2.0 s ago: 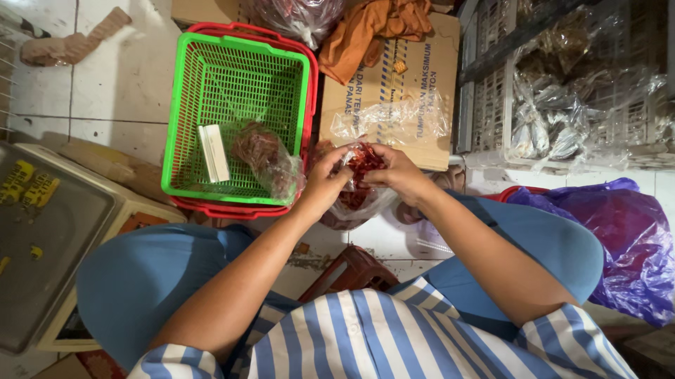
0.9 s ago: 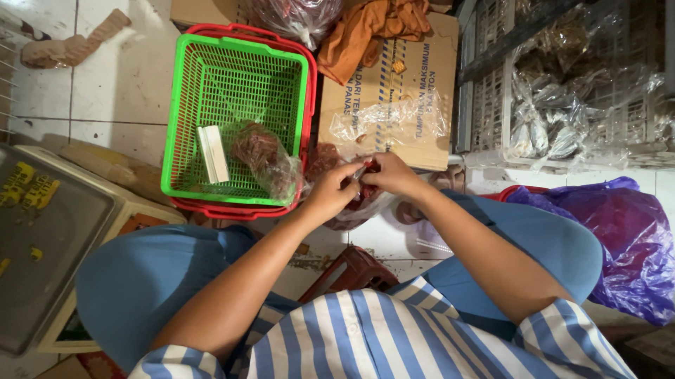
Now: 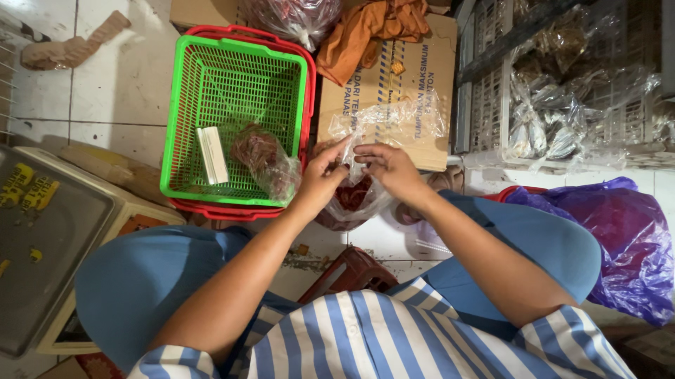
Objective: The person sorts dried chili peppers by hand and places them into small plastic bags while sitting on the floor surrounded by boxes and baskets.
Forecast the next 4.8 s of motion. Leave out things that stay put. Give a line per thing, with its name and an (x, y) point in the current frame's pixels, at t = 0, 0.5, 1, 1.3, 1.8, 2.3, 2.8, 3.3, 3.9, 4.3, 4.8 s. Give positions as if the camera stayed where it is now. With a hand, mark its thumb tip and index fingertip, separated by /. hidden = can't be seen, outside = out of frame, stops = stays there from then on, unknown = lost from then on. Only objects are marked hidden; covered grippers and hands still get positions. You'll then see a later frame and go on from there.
small clear plastic bag of dried chilies: (342, 162) (344, 161) (341, 161) (341, 162) (346, 162) (342, 167) (329, 165) (308, 143) (314, 152) (316, 152) (322, 154)
left hand: (347, 171)/(349, 137) (345, 168)/(348, 138) (333, 159)/(331, 151) (319, 148)/(324, 147) (344, 166)/(340, 156) (325, 146)/(329, 147) (320, 143)/(318, 141) (295, 131)/(294, 127) (300, 139)/(300, 136) (303, 140)/(303, 137) (311, 143)/(309, 138)
right hand: (371, 167)/(357, 150) (361, 161)/(369, 146) (362, 161)/(360, 156) (368, 153)/(365, 151) (372, 138)/(365, 135) (355, 163)/(353, 149) (357, 159)/(355, 160) (355, 213)/(352, 180) (354, 206)/(341, 188) (353, 207)/(341, 191) (355, 197)/(343, 182)

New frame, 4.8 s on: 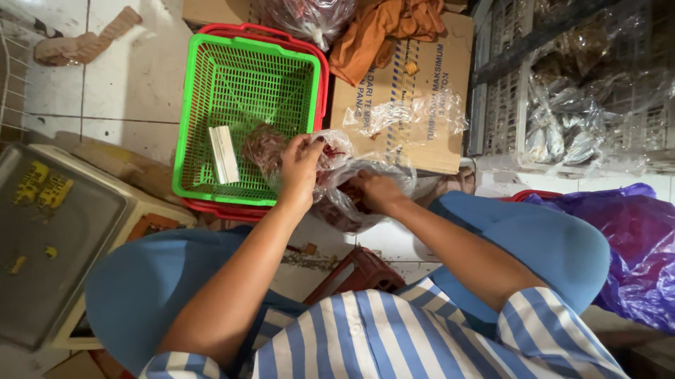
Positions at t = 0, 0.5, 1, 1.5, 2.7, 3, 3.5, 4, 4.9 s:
small clear plastic bag of dried chilies: (330, 155) (337, 154) (338, 155) (348, 169) (337, 171) stops
handful of dried red chilies: (359, 187) (371, 173) (375, 174) (375, 181) (374, 182) (371, 180) (371, 180) (371, 180) (373, 176)
left hand: (320, 143)/(318, 138) (330, 138)/(330, 133) (333, 144)/(331, 135) (347, 158)/(349, 148) (365, 188)/(369, 171) (363, 183)/(366, 163) (359, 175)/(363, 161) (365, 178)/(366, 161) (361, 181)/(365, 160)
right hand: (363, 198)/(351, 183) (376, 182)/(367, 165) (376, 182)/(373, 165) (374, 190)/(367, 168) (371, 182)/(370, 177) (367, 179)/(364, 173) (367, 183)/(360, 165) (364, 195)/(360, 176) (368, 181)/(363, 169)

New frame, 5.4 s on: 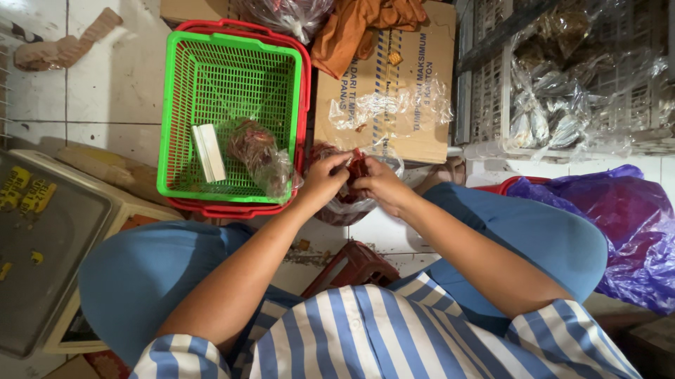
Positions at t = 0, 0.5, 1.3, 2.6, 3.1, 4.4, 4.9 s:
small clear plastic bag of dried chilies: (328, 161) (338, 166) (344, 161) (312, 147) (313, 148) (317, 151) (337, 160)
handful of dried red chilies: hidden hidden hidden hidden hidden (360, 178) (367, 155)
left hand: (346, 171)/(351, 153) (340, 162)/(344, 148) (336, 156)/(335, 148) (295, 128)/(297, 129) (296, 129)/(298, 130) (304, 129)/(306, 134) (337, 146)/(338, 142)
right hand: (354, 185)/(350, 168) (359, 175)/(351, 153) (364, 153)/(364, 148) (348, 205)/(339, 189) (351, 206)/(337, 190) (364, 186)/(357, 174) (377, 158)/(372, 146)

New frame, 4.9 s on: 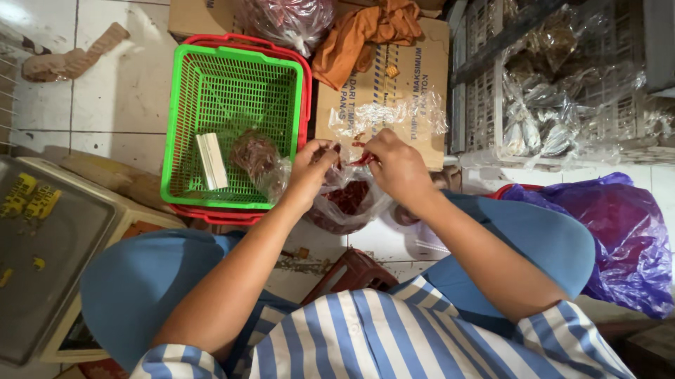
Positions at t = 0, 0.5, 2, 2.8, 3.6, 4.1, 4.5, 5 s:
handful of dried red chilies: (363, 160) (351, 174) (352, 166) hidden hidden hidden hidden hidden
left hand: (334, 152)/(336, 149) (334, 151)/(338, 148) (340, 155)/(343, 151) (333, 149)/(334, 144) (323, 144)/(326, 145) stops
right hand: (373, 164)/(368, 152) (359, 184)/(352, 169) (351, 176)/(348, 160) (359, 162)/(351, 154) (356, 206)/(347, 187) (359, 204)/(355, 196) stops

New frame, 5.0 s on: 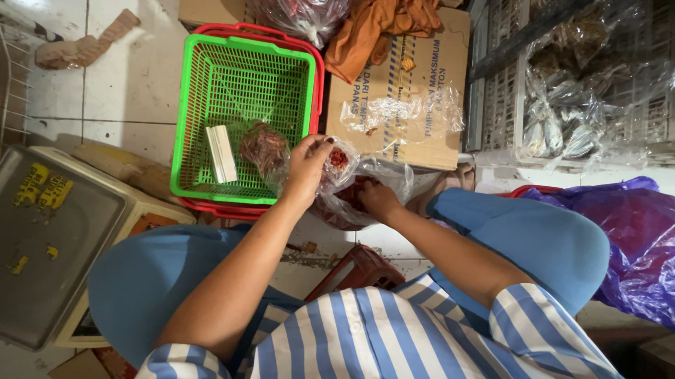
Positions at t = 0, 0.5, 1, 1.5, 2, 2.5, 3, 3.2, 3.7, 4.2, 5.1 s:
handful of dried red chilies: hidden (362, 181) (375, 162) (356, 164) (352, 167) (351, 165) hidden hidden hidden hidden hidden
left hand: (331, 143)/(333, 143) (331, 143)/(334, 143) (337, 144)/(339, 142) (344, 155)/(344, 149) (340, 149)/(342, 145) (339, 148)/(342, 143) (336, 148)/(340, 144) (337, 147)/(340, 145) (334, 147)/(338, 143) (326, 139)/(327, 135) (325, 138)/(329, 135)
right hand: (366, 200)/(366, 198) (367, 188)/(359, 180) (375, 168)/(375, 158) (357, 173)/(352, 155) (363, 180)/(349, 151) (356, 172)/(351, 151) (358, 173)/(350, 145) (362, 162)/(360, 147) (360, 170)/(351, 158) (367, 178)/(361, 166) (361, 211)/(360, 182)

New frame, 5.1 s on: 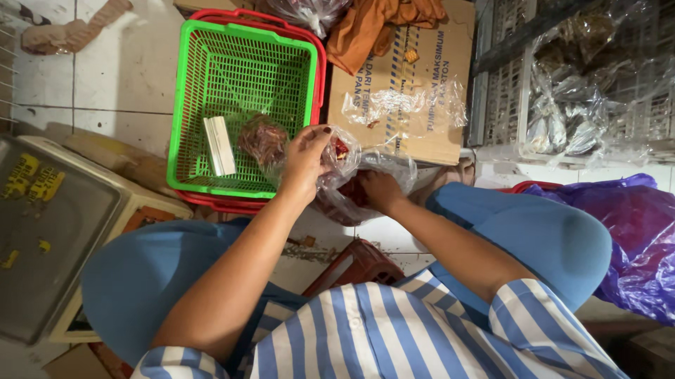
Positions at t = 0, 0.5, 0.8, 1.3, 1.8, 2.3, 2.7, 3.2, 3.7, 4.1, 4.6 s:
small clear plastic bag of dried chilies: (339, 155) (339, 155) (339, 155) (338, 156) (340, 157) (343, 160) (345, 161) (344, 163) stops
handful of dried red chilies: hidden hidden hidden hidden (366, 170) (381, 155) (366, 149) (354, 163) (353, 164) hidden hidden
left hand: (327, 133)/(330, 130) (328, 135)/(332, 132) (328, 136)/(332, 132) (328, 137)/(331, 132) (327, 138)/(329, 132) (331, 138)/(335, 136) (336, 140)/(339, 136) (336, 143)/(339, 140) (344, 151)/(347, 145) (340, 146)/(344, 142) (337, 142)/(342, 139)
right hand: (361, 206)/(361, 177) (369, 195)/(366, 186) (369, 197)/(363, 188) (363, 197)/(355, 186) (374, 178)/(366, 164) (381, 161)/(377, 149) (375, 154)/(368, 140) (360, 169)/(351, 154) (361, 175)/(347, 155) (353, 191)/(338, 154) (359, 178)/(347, 153)

